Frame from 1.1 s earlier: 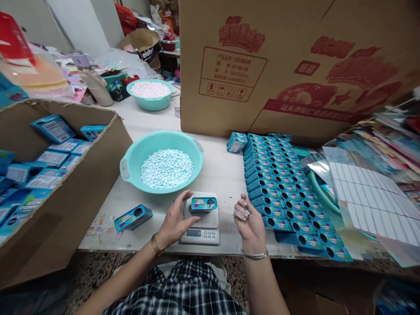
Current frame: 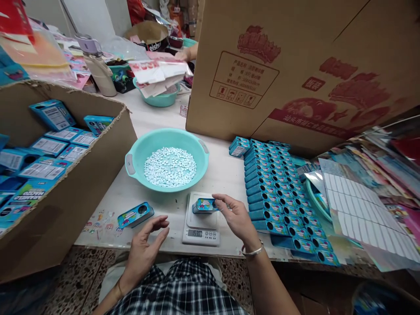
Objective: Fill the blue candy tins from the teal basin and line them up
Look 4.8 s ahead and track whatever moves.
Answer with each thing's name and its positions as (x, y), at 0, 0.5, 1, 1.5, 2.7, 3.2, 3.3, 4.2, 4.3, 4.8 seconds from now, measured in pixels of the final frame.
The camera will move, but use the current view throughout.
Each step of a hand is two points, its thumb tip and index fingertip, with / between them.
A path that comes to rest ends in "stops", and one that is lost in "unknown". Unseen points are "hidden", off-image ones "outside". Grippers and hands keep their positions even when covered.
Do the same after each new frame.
blue candy tin: (205, 206) (205, 206) (213, 204) (219, 205) (223, 194) (245, 154) (249, 152) (244, 155) stops
blue candy tin: (136, 215) (136, 215) (136, 215) (136, 215) hidden hidden hidden (180, 211) (201, 207) (208, 207)
handful of pale candies: hidden (256, 217) (252, 224) (253, 213) hidden hidden hidden (241, 217) (245, 218) (247, 214)
left hand: (166, 229)/(165, 218) (168, 226)/(167, 215) (215, 210)/(223, 190) (216, 221)/(216, 184) (231, 187)/(228, 183) (252, 145)/(246, 146) (254, 140)/(247, 142) (184, 218)/(186, 204) (205, 215)/(207, 204) (153, 216)/(134, 191)
right hand: (217, 202)/(214, 197) (253, 204)/(251, 196) (250, 207)/(248, 206) (256, 204)/(248, 208) (252, 209)/(239, 210) (253, 208)/(236, 211) (254, 207)/(238, 210) (237, 204)/(240, 202) (243, 205)/(246, 204) (252, 206)/(252, 202)

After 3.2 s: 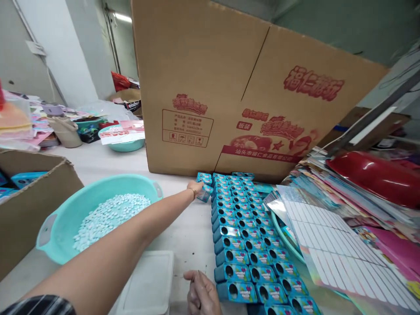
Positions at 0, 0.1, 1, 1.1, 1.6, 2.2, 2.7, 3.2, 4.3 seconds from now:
blue candy tin: hidden hidden (88, 301) (128, 285) (144, 280) (144, 280) (143, 278) (140, 281) (132, 285)
handful of pale candies: hidden hidden (179, 292) (187, 293) (199, 280) (191, 277) (166, 270) (156, 263) hidden
left hand: (207, 183)/(204, 185) (206, 179)/(203, 181) outside/(91, 290) (120, 303)/(130, 281) outside outside/(104, 282) (130, 298)/(131, 261) (129, 302)/(131, 261) (89, 309)/(97, 276)
right hand: (199, 271)/(185, 277) (201, 270)/(188, 275) (176, 269)/(181, 266) (185, 269)/(191, 267) (206, 265)/(204, 259) (198, 260)/(197, 256) (170, 245)/(171, 244) (165, 239)/(163, 240) (143, 276)/(149, 268)

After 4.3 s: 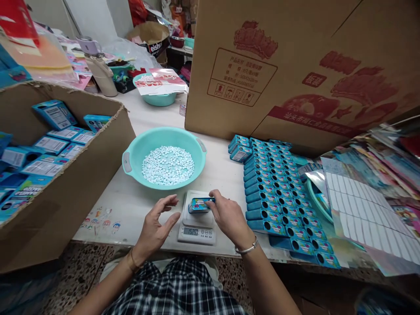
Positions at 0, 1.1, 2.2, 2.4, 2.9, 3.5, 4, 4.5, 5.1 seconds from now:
blue candy tin: (201, 205) (201, 205) (236, 200) (229, 200) (223, 197) (207, 204) stops
handful of pale candies: hidden hidden (235, 202) (236, 204) (234, 205) (242, 212) (250, 219) hidden hidden
left hand: (177, 212)/(176, 196) (174, 210)/(173, 195) (229, 205)/(233, 200) (224, 204)/(224, 202) (222, 203)/(220, 196) (180, 199)/(174, 177) (175, 200)/(174, 184) (198, 209)/(199, 190) (206, 194)/(229, 211)
right hand: (207, 202)/(209, 198) (253, 198)/(251, 200) (242, 194)/(240, 193) (241, 195)/(241, 194) (237, 196)/(238, 194) (255, 202)/(252, 202) (251, 201)/(248, 201) (216, 198)/(214, 195) (249, 211)/(246, 211)

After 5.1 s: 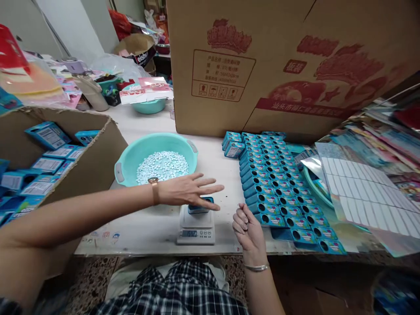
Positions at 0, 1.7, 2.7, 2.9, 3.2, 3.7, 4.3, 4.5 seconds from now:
blue candy tin: hidden hidden outside outside (51, 207) (112, 219) (111, 215) (114, 218)
blue candy tin: hidden hidden (24, 113) (65, 125) (135, 189) (128, 210) (122, 205) (121, 205)
left hand: (196, 194)/(219, 208) (15, 129)/(1, 124) outside outside (55, 213)/(47, 192) (118, 235)/(99, 222) (109, 228)/(115, 191) (119, 228)/(124, 196)
right hand: (243, 206)/(240, 206) (157, 161)/(160, 159) (38, 119)/(39, 105) (67, 135)/(82, 119) (136, 193)/(152, 185) (128, 219)/(132, 211) (140, 153)/(146, 157) unknown

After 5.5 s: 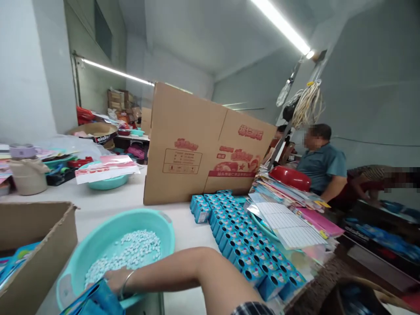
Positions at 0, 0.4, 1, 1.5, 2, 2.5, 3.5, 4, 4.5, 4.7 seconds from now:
blue candy tin: outside outside (114, 266) (120, 260) (122, 260) (121, 256) (92, 262) (91, 263) (89, 251) (117, 255)
blue candy tin: outside outside (112, 252) (120, 247) (123, 247) (121, 244) (85, 249) (83, 254) (85, 240) (116, 243)

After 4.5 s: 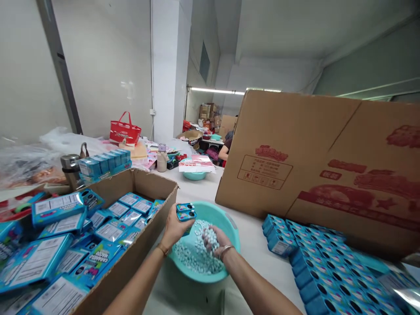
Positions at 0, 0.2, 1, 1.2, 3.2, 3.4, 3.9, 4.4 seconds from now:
blue candy tin: (186, 216) (199, 230) (201, 232) (200, 230) (183, 235) (186, 232) (202, 237) (201, 241)
blue candy tin: (184, 207) (199, 220) (201, 223) (200, 220) (182, 222) (185, 220) (202, 228) (201, 230)
left hand: (193, 218)/(184, 204) (203, 237)/(198, 218) (207, 239)/(201, 220) (206, 237)/(199, 218) (192, 239)/(180, 219) (195, 235)/(184, 217) (208, 246)/(201, 224) (208, 250)/(201, 226)
right hand: (207, 227)/(207, 230) (219, 216)/(218, 219) (206, 209)/(204, 210) (203, 207)/(202, 208) (185, 252)/(188, 254) (204, 228)/(206, 233) (217, 214)/(217, 216) (219, 212)/(218, 214)

